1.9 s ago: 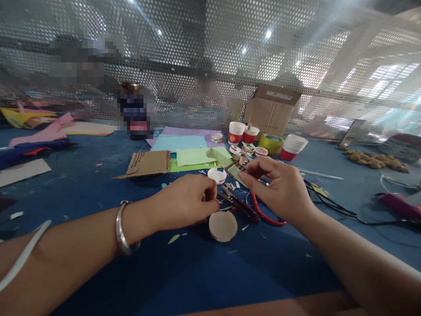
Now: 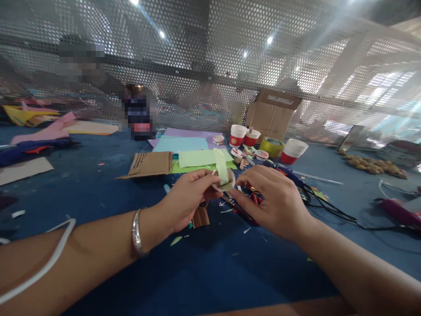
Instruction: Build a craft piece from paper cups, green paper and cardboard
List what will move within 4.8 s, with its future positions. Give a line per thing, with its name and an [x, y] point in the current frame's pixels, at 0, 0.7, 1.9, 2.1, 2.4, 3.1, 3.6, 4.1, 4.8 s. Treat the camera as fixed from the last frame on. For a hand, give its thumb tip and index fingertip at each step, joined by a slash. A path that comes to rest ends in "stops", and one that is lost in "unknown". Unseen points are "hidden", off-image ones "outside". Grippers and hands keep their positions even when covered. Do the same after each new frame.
green paper strip with cardboard piece: [222, 172] [225, 181] [226, 176] [226, 176] [226, 176] [226, 175] [226, 175] [226, 174] [234, 175]
wide cut paper cup base: [224, 181] [225, 172] [227, 172] [227, 172] [227, 171] [227, 170] [227, 170] [227, 168] [229, 174]
left hand: [226, 176]/[228, 179] [221, 172]/[220, 172] [223, 163]/[223, 172] [223, 164]/[225, 170] [221, 164]/[222, 170] [220, 164]/[220, 169] [219, 163]/[221, 168] [221, 164]/[223, 167] [233, 175]/[229, 178]
right hand: [232, 191]/[236, 189] [233, 190]/[236, 190] [234, 189]/[239, 186] [233, 189]/[239, 186] [233, 189]/[240, 186] [234, 189]/[240, 187] [234, 188]/[240, 186] [236, 184]/[240, 182] [239, 180]/[246, 177]

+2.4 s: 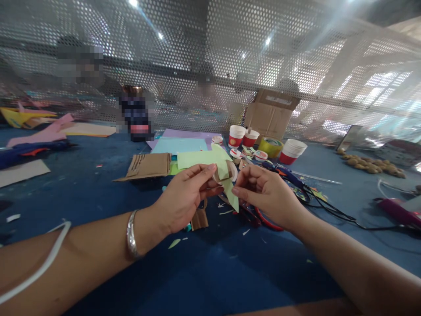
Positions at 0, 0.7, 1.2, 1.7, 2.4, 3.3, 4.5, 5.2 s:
green paper strip with cardboard piece: [224, 177] [224, 177] [225, 177] [224, 175] [233, 176] [231, 183] [214, 169] [220, 175]
wide cut paper cup base: [226, 173] [225, 171] [226, 171] [225, 170] [227, 176] [220, 217] stops
dark-handled metal scissors: [247, 212] [247, 212] [247, 212] [247, 212] [247, 212] [247, 212] [237, 203] [247, 175]
left hand: [220, 166]/[221, 172] [219, 165]/[218, 171] [218, 164]/[219, 170] [219, 166]/[221, 169] [231, 177]/[227, 179] [234, 185]/[228, 181] [222, 167]/[218, 171] [228, 177]/[227, 175]
right hand: [232, 191]/[238, 188] [233, 190]/[239, 188] [232, 190]/[238, 187] [234, 185]/[238, 183] [238, 182]/[245, 179] [236, 178]/[238, 179] [242, 211]/[248, 212] [244, 178]/[251, 177]

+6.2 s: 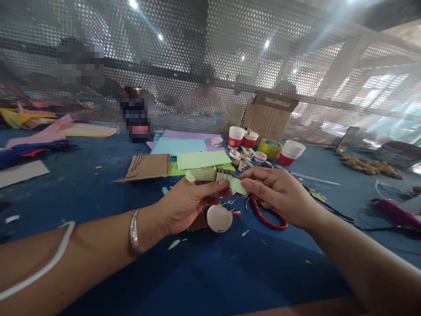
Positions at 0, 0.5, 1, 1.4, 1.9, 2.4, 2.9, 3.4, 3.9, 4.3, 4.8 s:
green paper strip with cardboard piece: [220, 177] [222, 177] [224, 179] [226, 184] [228, 185] [219, 174] [207, 165] [223, 177] [229, 183] [239, 179] [221, 178]
wide cut paper cup base: [219, 218] [219, 218] [219, 218] [219, 218] [219, 218] [219, 218] [219, 218] [219, 218] [220, 219] [226, 190] [224, 183]
dark-handled metal scissors: [237, 176] [238, 177] [238, 178] [238, 183] [238, 182] [246, 172] [245, 186] [239, 210] stops
left hand: [233, 181]/[231, 175] [232, 182]/[230, 178] [234, 185]/[227, 185] [239, 193]/[230, 193] [242, 193]/[235, 196] [229, 175]/[223, 177] [216, 169]/[214, 178] [233, 185]/[224, 181] [217, 212]/[213, 208] [219, 188]/[212, 186] [229, 190]/[230, 184]
right hand: [239, 186]/[241, 192] [240, 186]/[242, 190] [240, 187]/[243, 191] [240, 189]/[241, 196] [240, 186]/[248, 200] [247, 169]/[247, 180] [236, 191]/[246, 198] [235, 189]/[241, 185] [246, 188]/[247, 190] [246, 187]/[248, 189] [235, 195]/[239, 201]

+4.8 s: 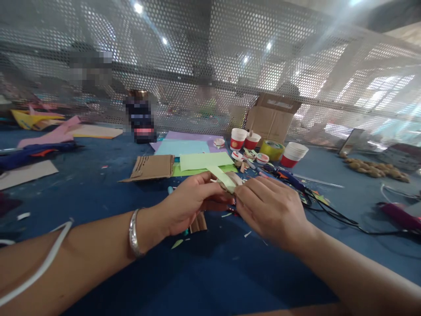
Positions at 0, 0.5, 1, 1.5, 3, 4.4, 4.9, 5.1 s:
green paper strip with cardboard piece: [224, 179] [227, 184] [232, 182] [232, 183] [235, 228] hidden [219, 177] [219, 176]
wide cut paper cup base: [228, 184] [226, 179] [227, 173] [229, 176] [240, 224] hidden [217, 172] [216, 170]
small red and white cut cup base: [221, 181] [221, 181] [221, 181] [221, 181] [221, 181] [218, 184] [234, 177] [233, 172]
left hand: [232, 191]/[233, 185] [230, 183]/[230, 184] [234, 181]/[233, 175] [235, 184]/[235, 178] [242, 221]/[244, 226] unknown
right hand: [238, 196]/[242, 202] [233, 200]/[231, 194] [236, 187]/[243, 185] [236, 187]/[245, 184] [242, 176]/[236, 181] [230, 188]/[227, 191] [238, 174]/[237, 174] [234, 182]/[234, 168]

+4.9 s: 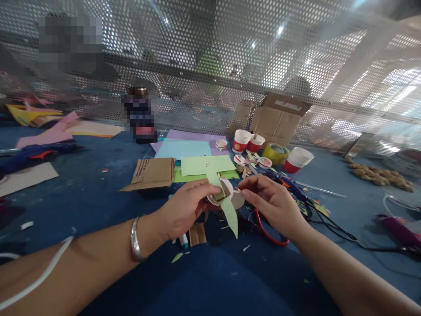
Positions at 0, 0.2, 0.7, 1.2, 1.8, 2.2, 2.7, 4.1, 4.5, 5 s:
green paper strip with cardboard piece: [222, 196] [222, 193] [221, 188] [218, 188] [219, 185] [219, 184] [217, 184] [227, 188] [227, 189] [228, 193]
wide cut paper cup base: [220, 191] [219, 189] [217, 186] [219, 195] [221, 195] [220, 195] [220, 195] [227, 200] stops
small red and white cut cup base: [237, 198] [236, 191] [242, 184] [233, 197] [233, 197] [233, 198] [232, 196] [238, 198] stops
left hand: [224, 187]/[229, 190] [221, 184]/[227, 184] [222, 182]/[222, 184] [227, 195]/[232, 193] [224, 188]/[231, 194] [223, 186]/[229, 192] [223, 186]/[230, 192] [235, 197]/[245, 192] [239, 206]/[246, 195] [238, 208]/[247, 197]
right hand: [242, 192]/[240, 190] [237, 198]/[237, 183] [242, 194]/[244, 173] [236, 208]/[233, 183] [237, 208]/[233, 184] [236, 208]/[232, 185] [237, 209]/[232, 184] [241, 215]/[237, 183] [241, 216]/[235, 186] [239, 216]/[233, 188]

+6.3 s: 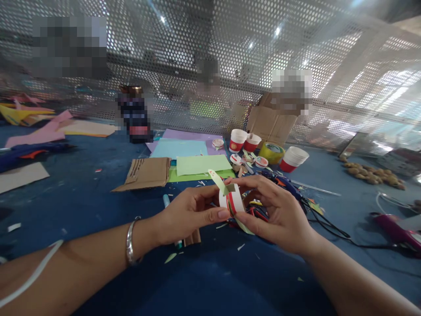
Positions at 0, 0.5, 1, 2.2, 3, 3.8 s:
green paper strip with cardboard piece: [225, 190] [224, 189] [223, 190] [228, 196] [228, 196] [215, 190]

